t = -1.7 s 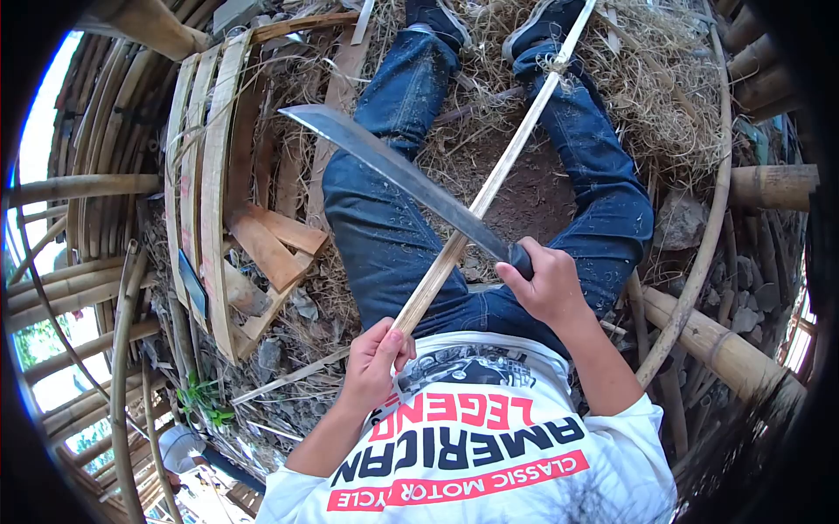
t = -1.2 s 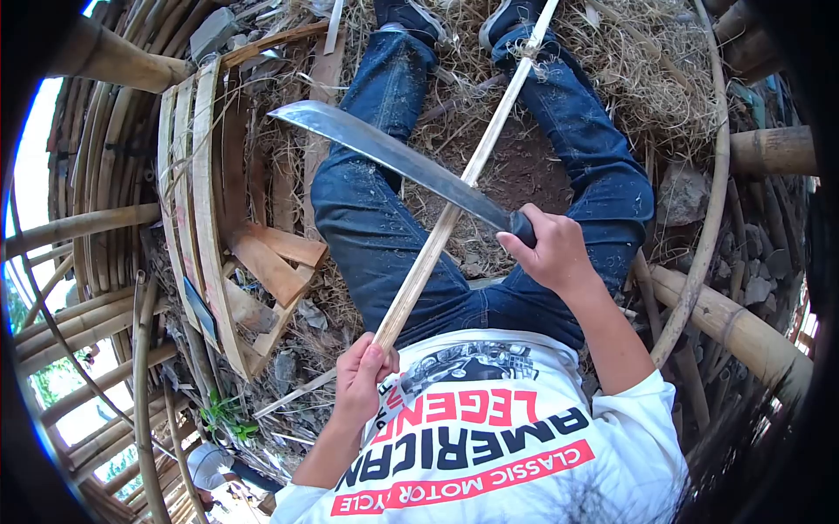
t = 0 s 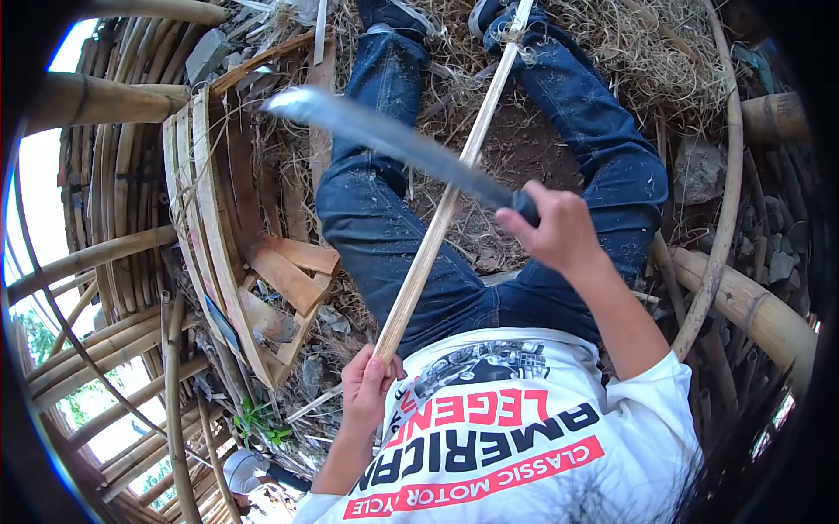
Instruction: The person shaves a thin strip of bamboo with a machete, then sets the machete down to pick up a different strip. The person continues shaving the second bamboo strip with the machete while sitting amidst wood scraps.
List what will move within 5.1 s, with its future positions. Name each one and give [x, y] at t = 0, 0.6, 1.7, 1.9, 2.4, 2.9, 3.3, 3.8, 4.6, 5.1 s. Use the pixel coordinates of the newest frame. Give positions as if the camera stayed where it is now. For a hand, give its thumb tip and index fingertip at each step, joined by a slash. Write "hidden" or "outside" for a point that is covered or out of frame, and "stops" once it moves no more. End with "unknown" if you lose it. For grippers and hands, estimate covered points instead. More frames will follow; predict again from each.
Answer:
machete with dark handle: [413, 148] [395, 167] [458, 82] [441, 84] [386, 120] [428, 95] [435, 79] [391, 253] [400, 171] [417, 107]
thin bamboo strip: [456, 183] [457, 175] [453, 166] [448, 162] [444, 156] [441, 154] [445, 138] [445, 141] [446, 131] [453, 127]
left hand: [373, 351]/[388, 370] [376, 349]/[389, 365] [355, 366]/[369, 377] [347, 365]/[364, 377] [339, 364]/[355, 377] [327, 367]/[341, 378] [328, 366]/[342, 373] [323, 369]/[340, 376] [320, 372]/[337, 379] [340, 358]/[358, 363]
right hand: [492, 221]/[528, 213] [478, 224]/[512, 217] [507, 147]/[532, 157] [507, 141]/[537, 147] [458, 190]/[496, 192] [488, 147]/[518, 152] [488, 144]/[527, 140] [476, 220]/[478, 209] [493, 171]/[497, 158] [463, 208]/[478, 198]

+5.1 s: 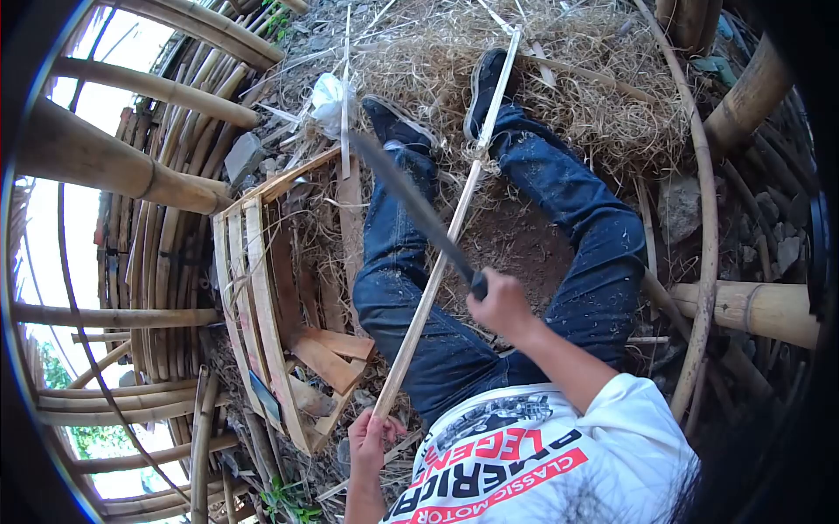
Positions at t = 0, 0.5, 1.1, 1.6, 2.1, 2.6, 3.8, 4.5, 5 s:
machete with dark handle: [426, 216] [420, 240] [399, 286] [433, 208] [421, 258] [406, 266] [472, 225] stops
thin bamboo strip: [454, 229] [451, 228] [455, 229] [466, 210] [452, 219] [464, 220] [413, 266] [417, 252] [420, 251]
left hand: [375, 413]/[390, 419] [368, 419]/[383, 425] [381, 412]/[390, 423] [396, 394]/[410, 401] [378, 401]/[392, 407] [410, 386]/[419, 397] [387, 387]/[379, 387] [387, 373]/[379, 370] [386, 369]/[378, 366]
right hand: [469, 291]/[480, 282] [498, 251]/[502, 240] [477, 297]/[479, 281] [488, 274]/[497, 264] [497, 267]/[499, 255] [471, 318]/[475, 311] [495, 268]/[507, 277] [501, 264]/[503, 277] [509, 260]/[509, 272]

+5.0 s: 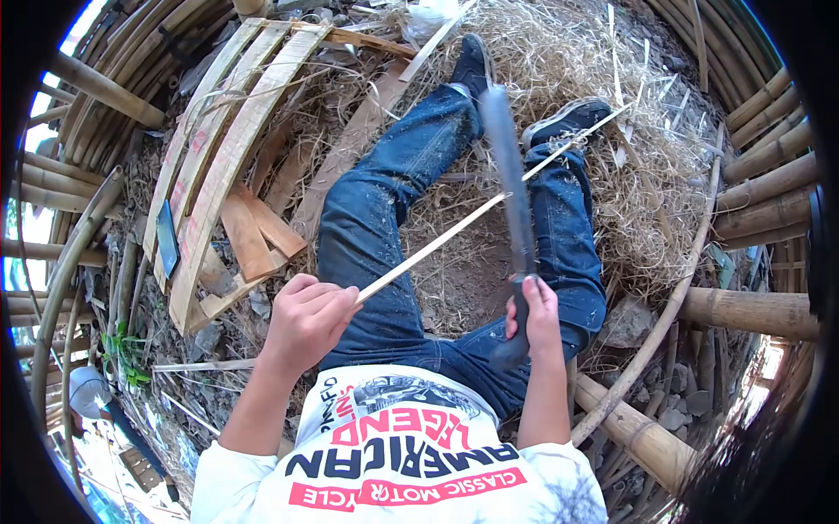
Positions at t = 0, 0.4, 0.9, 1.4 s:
machete with dark handle: [518, 220] [519, 232] [472, 245] [469, 251]
right hand: [526, 272]/[513, 279] [515, 278]/[499, 285] [484, 304]/[476, 315] [476, 312]/[466, 316]

